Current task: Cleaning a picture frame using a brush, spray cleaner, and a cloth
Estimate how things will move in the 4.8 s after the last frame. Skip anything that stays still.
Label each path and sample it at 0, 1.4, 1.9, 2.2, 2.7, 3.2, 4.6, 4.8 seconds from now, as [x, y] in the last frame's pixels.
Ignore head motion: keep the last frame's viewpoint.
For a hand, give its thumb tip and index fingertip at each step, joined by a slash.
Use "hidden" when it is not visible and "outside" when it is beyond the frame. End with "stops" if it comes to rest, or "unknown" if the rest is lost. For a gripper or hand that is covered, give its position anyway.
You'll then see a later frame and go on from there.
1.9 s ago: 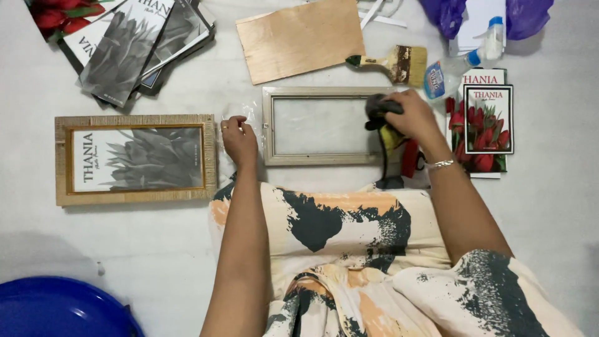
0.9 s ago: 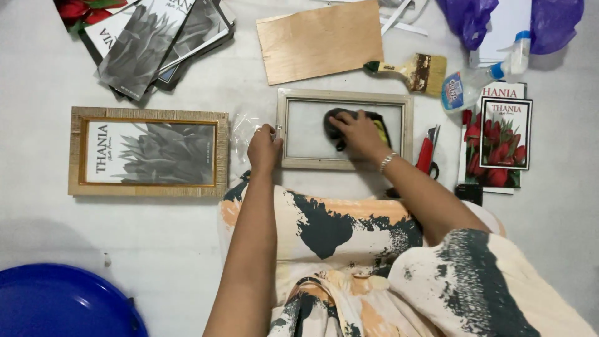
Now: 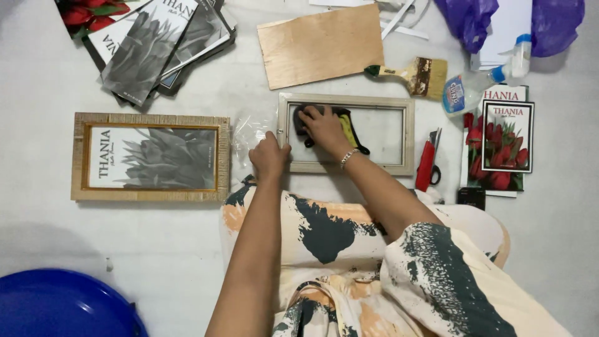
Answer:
black and yellow cleaning cloth: [328, 128] [389, 142] [326, 137] [336, 141] [377, 145] [328, 139] [374, 138] [404, 138]
right hand: [306, 129]/[300, 114] [392, 143]/[382, 136] [312, 137]/[302, 132] [323, 146]/[317, 145] [378, 146]/[370, 145] [312, 146]/[306, 149] [348, 159]/[351, 160] [388, 155]/[389, 156]

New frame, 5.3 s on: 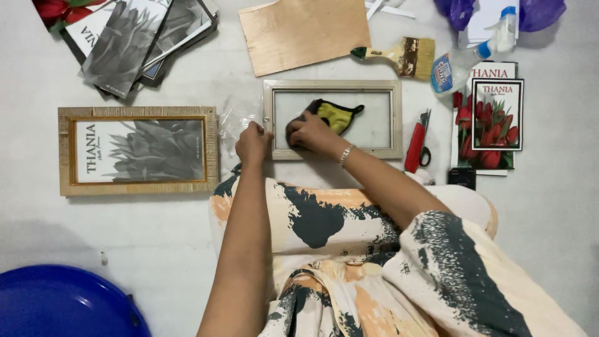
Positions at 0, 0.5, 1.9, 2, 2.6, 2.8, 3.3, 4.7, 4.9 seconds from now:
black and yellow cleaning cloth: [324, 121] [355, 128] [383, 128] [382, 119] [380, 136] [367, 115] [358, 133] [341, 129] [338, 118]
right hand: [292, 141]/[295, 142] [332, 141]/[328, 141] [370, 127]/[366, 124] [369, 113]/[369, 109] [360, 140]/[353, 131] [350, 111]/[346, 102] [330, 150]/[322, 141] [316, 146]/[306, 140] [313, 125]/[306, 118]

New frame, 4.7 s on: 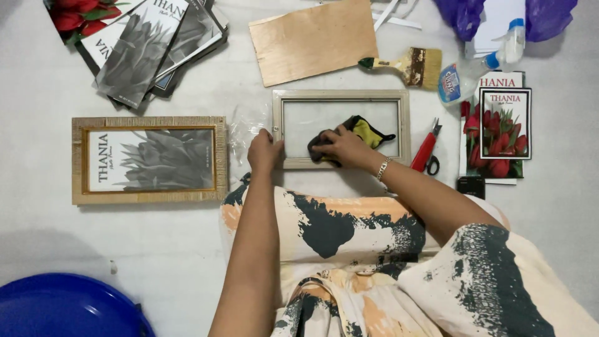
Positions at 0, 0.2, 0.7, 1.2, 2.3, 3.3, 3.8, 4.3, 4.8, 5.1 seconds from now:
black and yellow cleaning cloth: [350, 138] [347, 127] [334, 137] [329, 117] [325, 138] [323, 133] [331, 134] [344, 123] [338, 122] [373, 125]
right hand: [325, 154]/[314, 148] [322, 134]/[315, 126] [309, 158]/[297, 149] [299, 116]/[292, 106] [300, 158]/[291, 154] [296, 134]/[287, 121] [308, 134]/[298, 122] [323, 126]/[314, 110] [319, 121]/[318, 102] [371, 120]/[367, 104]

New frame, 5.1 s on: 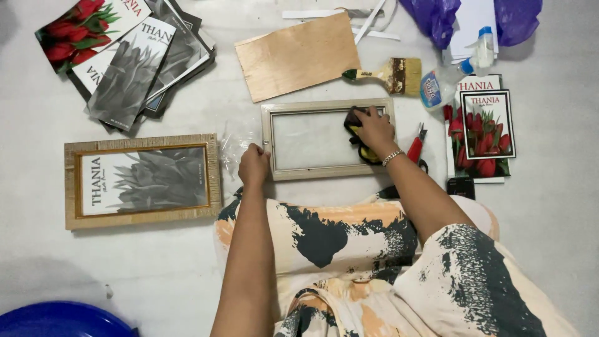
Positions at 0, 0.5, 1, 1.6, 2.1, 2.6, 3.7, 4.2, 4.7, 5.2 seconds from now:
black and yellow cleaning cloth: [363, 134] [378, 136] [343, 141] [359, 132] [318, 139] [354, 136] [377, 144] [312, 148] [364, 139] [367, 137]
left hand: [267, 154]/[262, 155] [267, 153]/[262, 155] [269, 154]/[264, 155] [268, 153]/[263, 154] [269, 153]/[263, 153] [268, 152]/[262, 153] [268, 151]/[262, 152] [268, 151]/[262, 151] [269, 151]/[259, 146] [287, 160]/[280, 150]
right hand: [360, 129]/[356, 114] [373, 123]/[381, 114] [315, 128]/[321, 116] [350, 134]/[352, 118] [299, 137]/[302, 121] [348, 140]/[341, 130] [369, 145]/[362, 141] [287, 157]/[283, 152] [358, 130]/[357, 120] [365, 126]/[365, 115]

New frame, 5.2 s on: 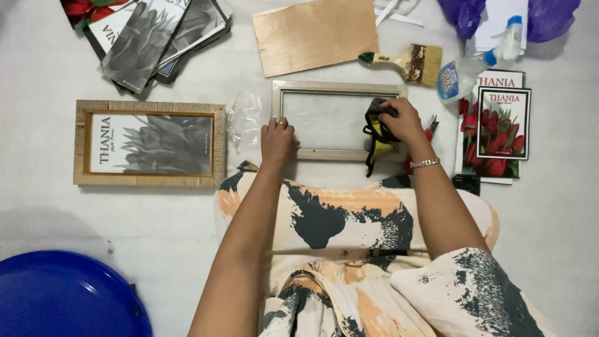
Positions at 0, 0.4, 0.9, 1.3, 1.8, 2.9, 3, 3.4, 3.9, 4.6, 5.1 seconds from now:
black and yellow cleaning cloth: [380, 129] [375, 131] [377, 130] [378, 130] [372, 131] [373, 131] [374, 131] [375, 128] [377, 130] [328, 126] [371, 132]
left hand: [296, 144]/[291, 133] [299, 133]/[297, 136] [277, 123]/[274, 127] [306, 135]/[303, 137] [299, 133]/[293, 130] [296, 134]/[290, 127] [286, 123]/[281, 123] [216, 82]/[222, 90] [184, 75]/[186, 77] [270, 123]/[269, 123] [273, 138]/[268, 138]
right hand: [379, 117]/[380, 106] [375, 119]/[375, 109] [378, 116]/[379, 107] [378, 117]/[377, 107] [373, 119]/[372, 109] [374, 118]/[374, 108] [374, 117]/[374, 107] [376, 116]/[377, 105] [381, 118]/[379, 106] [307, 144]/[303, 134] [353, 136]/[348, 120]

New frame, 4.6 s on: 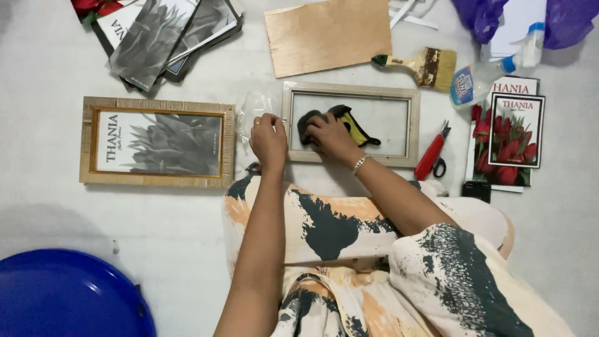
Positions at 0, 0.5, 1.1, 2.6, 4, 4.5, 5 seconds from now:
black and yellow cleaning cloth: [337, 127] [380, 134] [369, 135] [402, 149] [344, 139] [364, 131] [360, 116]
left hand: [279, 122]/[277, 122] [279, 138]/[274, 138] [279, 139]/[276, 139] stops
right hand: [315, 145]/[311, 135] [361, 138]/[357, 121] [347, 143]/[344, 140] [395, 142]/[392, 142] [323, 145]/[311, 134] [349, 131]/[342, 115] [351, 118]/[342, 101]

